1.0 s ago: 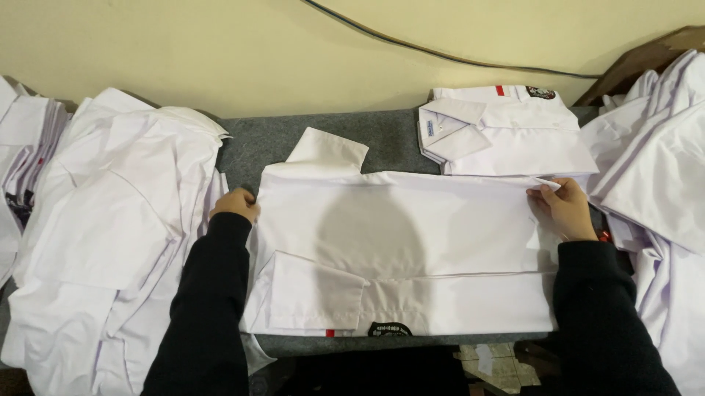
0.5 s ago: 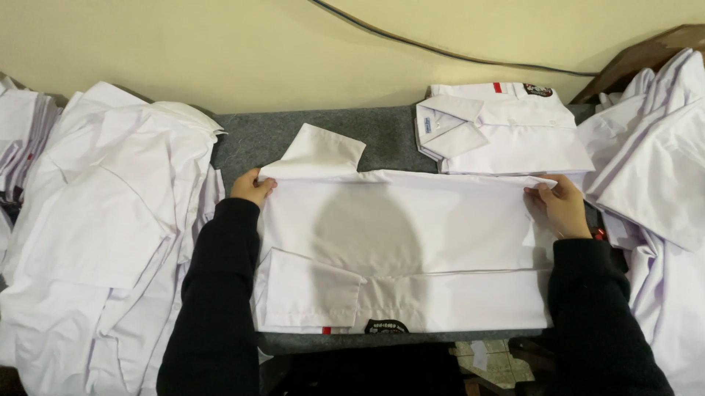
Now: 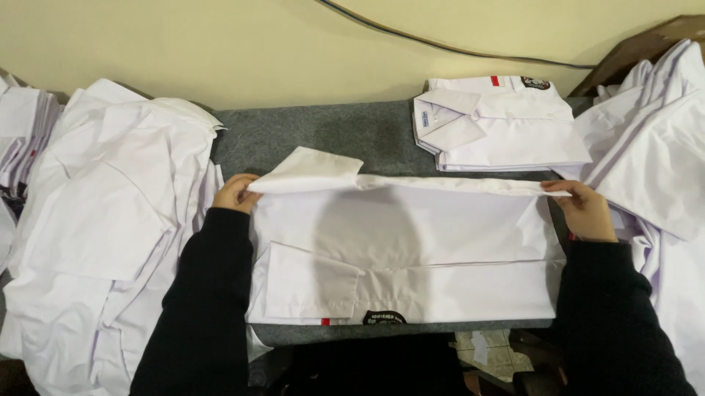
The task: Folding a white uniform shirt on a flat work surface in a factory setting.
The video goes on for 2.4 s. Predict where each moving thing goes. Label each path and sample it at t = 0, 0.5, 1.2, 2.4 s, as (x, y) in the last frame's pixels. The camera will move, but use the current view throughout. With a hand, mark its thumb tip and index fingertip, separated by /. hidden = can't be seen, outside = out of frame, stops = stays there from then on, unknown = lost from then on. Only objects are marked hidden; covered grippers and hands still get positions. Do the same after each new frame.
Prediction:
white uniform shirt: (405, 247) (406, 259) (397, 261) (401, 263)
left hand: (260, 193)/(261, 185) (251, 233)/(254, 231) (243, 213)/(243, 207) (247, 204)/(237, 219)
right hand: (560, 195)/(549, 193) (560, 229)/(542, 227) (567, 209)/(561, 193) (540, 236)/(536, 229)

